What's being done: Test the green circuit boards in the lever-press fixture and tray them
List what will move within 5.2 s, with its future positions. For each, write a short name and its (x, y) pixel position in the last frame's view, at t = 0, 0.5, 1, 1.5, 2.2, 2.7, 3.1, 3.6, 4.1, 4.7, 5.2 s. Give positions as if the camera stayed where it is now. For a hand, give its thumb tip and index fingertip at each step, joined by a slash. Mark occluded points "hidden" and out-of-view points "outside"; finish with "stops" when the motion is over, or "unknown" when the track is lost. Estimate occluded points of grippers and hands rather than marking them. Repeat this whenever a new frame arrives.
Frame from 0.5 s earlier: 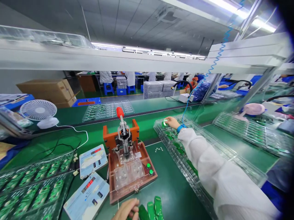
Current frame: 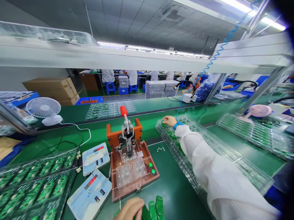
green circuit board: hidden hidden outside outside (118, 199) (127, 177) (126, 176) (126, 176) (127, 176) (127, 176) (124, 176)
green circuit board: (160, 207) (160, 207) (162, 205) (160, 204) (151, 174) (140, 169) (139, 168) (139, 168) (139, 169) (138, 170) (137, 171)
right hand: (161, 120)/(163, 119) (162, 121)/(165, 124) (163, 210)/(163, 213) (161, 216)/(158, 208) (152, 185)/(150, 180) (139, 174)/(137, 170) (140, 176)/(135, 170) (140, 173)/(137, 167) (139, 173)/(139, 165) (139, 174)/(138, 168) (142, 178)/(140, 177)

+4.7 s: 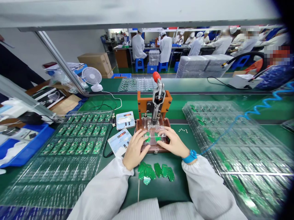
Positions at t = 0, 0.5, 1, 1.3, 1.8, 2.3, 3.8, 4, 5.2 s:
red-handled press lever: (157, 76) (157, 76) (157, 76) (159, 68) (165, 122) (158, 120) (156, 78) (155, 77) (165, 120)
left hand: (148, 145)/(149, 139) (150, 152)/(153, 150) (159, 167)/(161, 164) (160, 167)/(161, 164) (160, 168)/(161, 164) (161, 166)/(162, 163) (149, 148)/(150, 139) (150, 148)/(153, 142) (162, 165)/(167, 160)
right hand: (158, 141)/(158, 136) (161, 144)/(159, 143) (172, 78)/(169, 70) (159, 44)/(149, 58) (166, 126)/(155, 117) (159, 135)/(156, 126) (150, 66)/(150, 78) (150, 61)/(150, 78) (163, 126)/(154, 114)

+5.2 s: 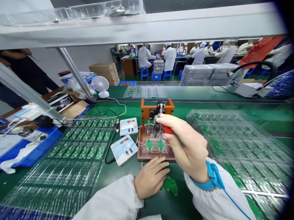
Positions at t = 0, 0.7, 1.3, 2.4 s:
red-handled press lever: (167, 128) (161, 124) stops
left hand: (165, 176)/(171, 171) (166, 179)/(170, 177) (130, 152)/(130, 130) (128, 153)/(129, 130)
right hand: (164, 134)/(157, 122) (159, 141)/(158, 136) stops

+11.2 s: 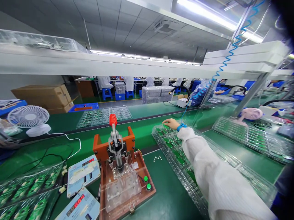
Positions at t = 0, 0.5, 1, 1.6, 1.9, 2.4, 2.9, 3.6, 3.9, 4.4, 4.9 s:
red-handled press lever: (113, 120) (113, 120) (113, 120) (113, 120) (113, 120) (113, 120) (113, 120) (113, 120) (113, 120) (113, 120) (104, 156)
green circuit board: outside outside outside outside outside outside outside (117, 194) stops
green circuit board: outside outside outside outside outside (136, 190) (130, 186) (131, 187) (131, 187) (128, 189) (128, 189)
right hand: (162, 125)/(163, 124) (163, 122)/(166, 123) (201, 203)/outside outside outside (135, 196)/(133, 188) (133, 193)/(130, 189) (133, 195)/(129, 189) (134, 194)/(129, 189) (131, 126)/(127, 116) (107, 142)/(82, 123)

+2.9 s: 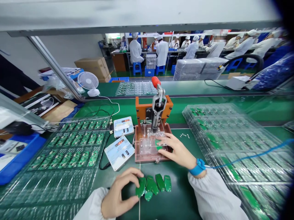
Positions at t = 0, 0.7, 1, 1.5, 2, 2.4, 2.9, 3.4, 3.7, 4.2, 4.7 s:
red-handled press lever: (156, 81) (156, 81) (156, 81) (156, 81) (167, 96) (161, 126) stops
green circuit board: (141, 187) (148, 146) stops
left hand: (139, 194)/(138, 188) (148, 149)/(148, 146) (147, 151)/(148, 146) (168, 188)/(168, 174) (166, 185)/(166, 175) (166, 183)/(167, 174) (166, 176)/(167, 172) (132, 146)/(135, 149) (129, 155)/(126, 130) (129, 156)/(127, 131) (123, 158)/(123, 132)
right hand: (160, 150)/(157, 146) (160, 151)/(156, 146) (161, 151)/(157, 146) (176, 89)/(173, 77) (169, 85)/(150, 54) (163, 144)/(148, 141) (162, 146)/(155, 141) (169, 142)/(160, 142) (167, 144)/(159, 142) stops

